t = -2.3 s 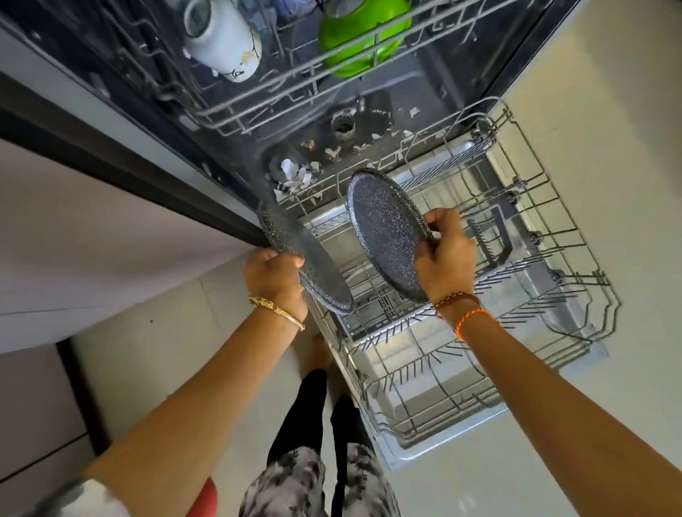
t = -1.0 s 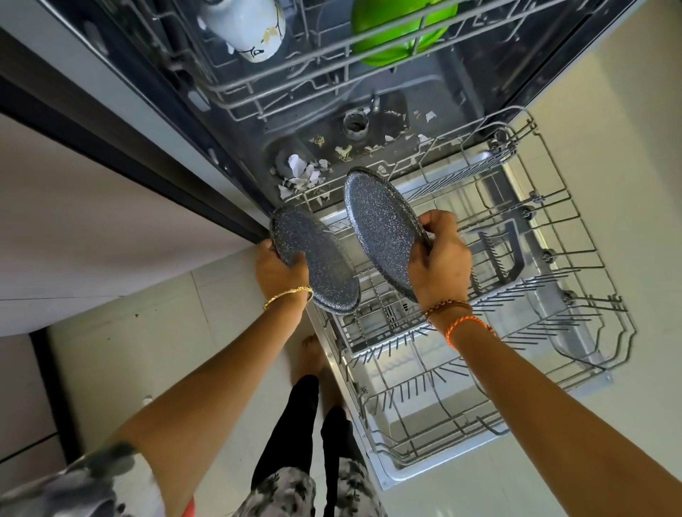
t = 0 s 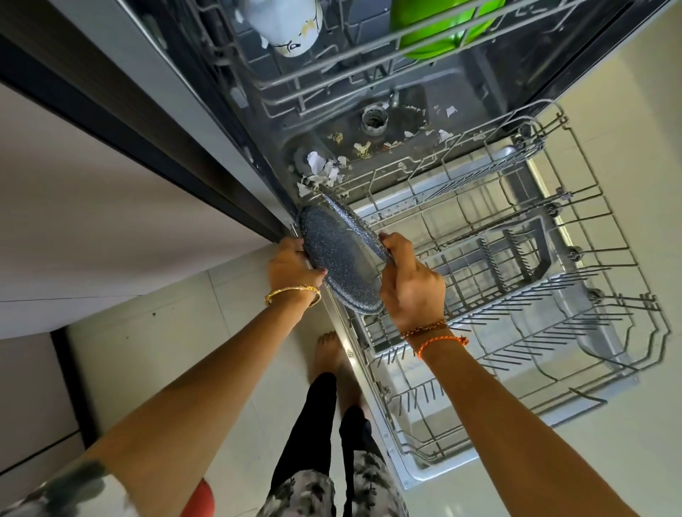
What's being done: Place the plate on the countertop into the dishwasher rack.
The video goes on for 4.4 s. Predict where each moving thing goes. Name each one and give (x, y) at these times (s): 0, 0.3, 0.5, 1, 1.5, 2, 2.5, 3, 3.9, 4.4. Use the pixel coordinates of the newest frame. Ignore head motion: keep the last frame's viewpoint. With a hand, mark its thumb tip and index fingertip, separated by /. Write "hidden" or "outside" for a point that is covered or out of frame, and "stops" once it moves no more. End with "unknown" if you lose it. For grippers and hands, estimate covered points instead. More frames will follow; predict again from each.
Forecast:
dark grey speckled plate: (341, 259) (341, 259) (335, 260) (323, 256) (339, 278) (339, 278) (339, 278) hidden hidden hidden
dark grey speckled plate: (360, 231) (363, 227) (357, 240) (359, 246) (359, 256) (362, 270) (362, 270) hidden hidden hidden
left hand: (329, 272)/(304, 247) (330, 273)/(307, 247) (329, 273)/(306, 247) (330, 274)/(306, 243) (326, 276)/(313, 254) (305, 359)/(316, 318) unknown
right hand: (394, 256)/(387, 237) (399, 255)/(393, 235) (381, 263)/(375, 249) (346, 265)/(341, 235) (374, 283)/(372, 262) (600, 259)/(597, 280) unknown

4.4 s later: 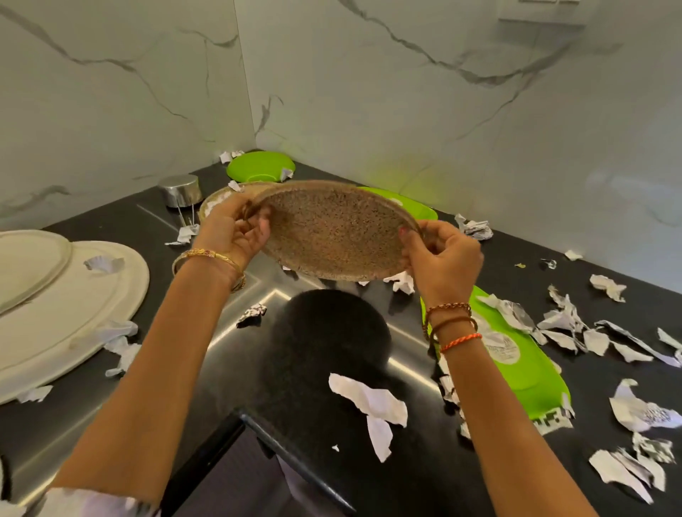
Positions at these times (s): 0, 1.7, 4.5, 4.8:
tan speckled plate: (335, 230) (332, 196) hidden hidden
tan speckled plate: (222, 203) (246, 196) hidden hidden
left hand: (253, 188)/(258, 198) (232, 204)/(227, 209) unknown
right hand: (400, 223)/(406, 222) (376, 209)/(373, 210) unknown

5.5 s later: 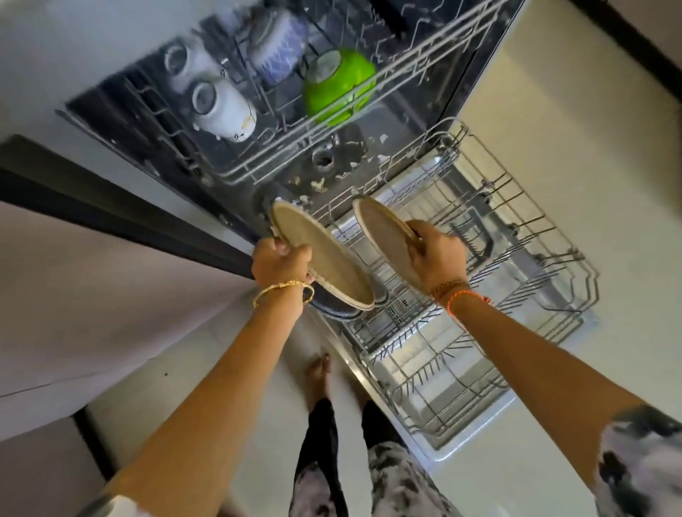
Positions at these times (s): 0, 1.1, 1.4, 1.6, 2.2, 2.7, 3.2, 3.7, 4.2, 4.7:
tan speckled plate: (391, 243) (353, 239) (345, 245) (342, 238) (343, 250) (346, 261) (352, 261) stops
tan speckled plate: (323, 255) (306, 252) (306, 252) (306, 251) (307, 255) (296, 272) (364, 277) (409, 210) (381, 224) (370, 234)
left hand: (307, 250)/(294, 245) (295, 243)/(280, 240) (295, 244)/(279, 240) (295, 244)/(279, 239) (296, 247)/(279, 243) (284, 262)/(259, 261) (324, 267)/(303, 248) (338, 268)/(325, 262) (341, 264)/(331, 261) (342, 262)/(336, 266)
right hand: (411, 236)/(405, 222) (373, 249)/(369, 235) (362, 256)/(361, 245) (361, 251)/(360, 240) (341, 263)/(345, 245) (364, 270)/(366, 274) (407, 282)/(406, 295) (437, 212)/(443, 194) (403, 240)/(401, 222) (395, 268)/(392, 242)

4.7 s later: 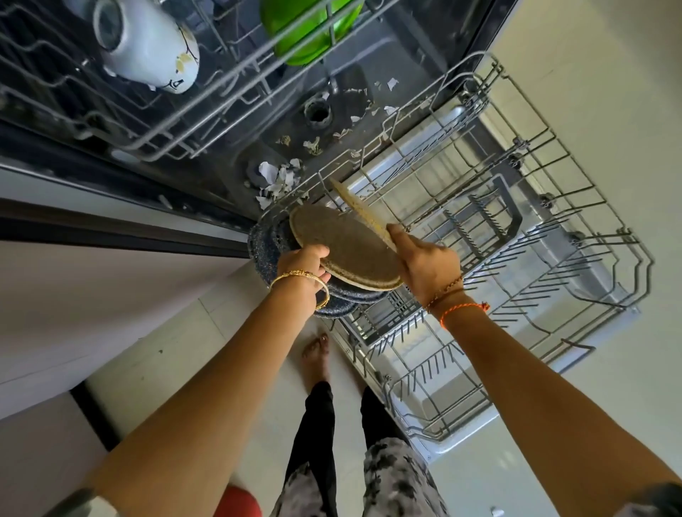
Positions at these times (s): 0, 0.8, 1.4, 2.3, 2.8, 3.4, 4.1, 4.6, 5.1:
tan speckled plate: (346, 247) (341, 249) (339, 249) (337, 248) (334, 249) (332, 250) (332, 250) hidden hidden
tan speckled plate: (364, 216) (351, 229) (348, 232) (354, 232) (345, 226) (344, 243) hidden hidden hidden
left hand: (329, 252)/(323, 255) (319, 251)/(319, 255) (318, 246)/(319, 251) (319, 250)/(323, 256) (308, 247)/(315, 253) (291, 263)/(301, 263) unknown
right hand: (395, 258)/(392, 227) (381, 266)/(375, 239) (371, 250)/(359, 220) (369, 263)/(367, 232) (330, 249)/(343, 207) (373, 227)/(373, 257) unknown

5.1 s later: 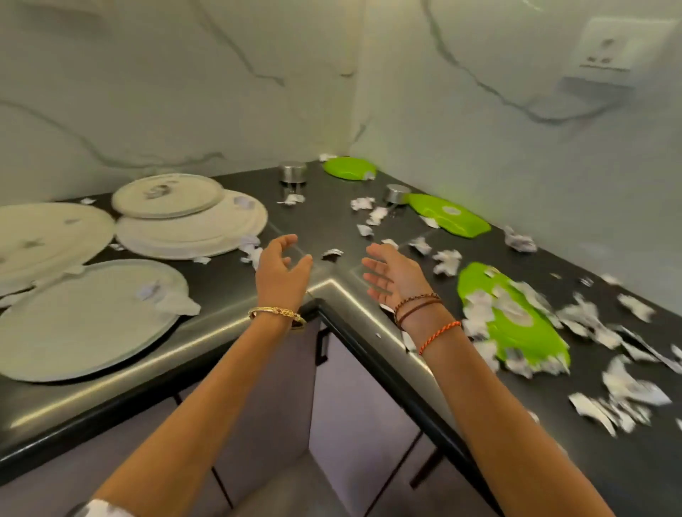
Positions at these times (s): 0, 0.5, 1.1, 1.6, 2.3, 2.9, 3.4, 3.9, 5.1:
small off-white plate: (167, 195) (167, 195) (165, 183) (176, 186) (234, 189) (231, 183) (241, 202) (248, 212) (327, 168)
off-white rimmed plate: (91, 319) (91, 319) (91, 319) (91, 319) (91, 319) (91, 319) (105, 320) (123, 319) (149, 108)
left hand: (307, 255)/(295, 237) (143, 220)/(126, 215) (112, 193)/(109, 193) (128, 194)/(123, 196) (129, 279)/(112, 268) (96, 290)/(79, 265) (101, 288)/(55, 273) (109, 294)/(50, 287) (127, 95)/(116, 97)
right hand: (369, 247)/(363, 252) (241, 210)/(239, 222) (196, 181)/(210, 200) (198, 197)/(209, 200) (265, 177)/(268, 178) (286, 171)/(281, 169) (283, 222)/(294, 219) (289, 234)/(302, 233) (340, 207)/(359, 197)

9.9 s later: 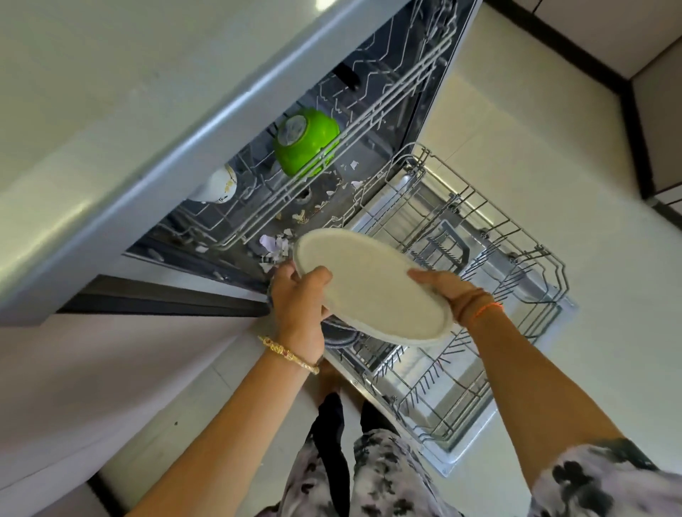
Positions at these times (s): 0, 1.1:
off-white rimmed plate: (373, 286) (376, 239)
left hand: (328, 272)/(313, 254) (339, 250)/(342, 267)
right hand: (405, 273)/(403, 285) (398, 248)/(387, 230)

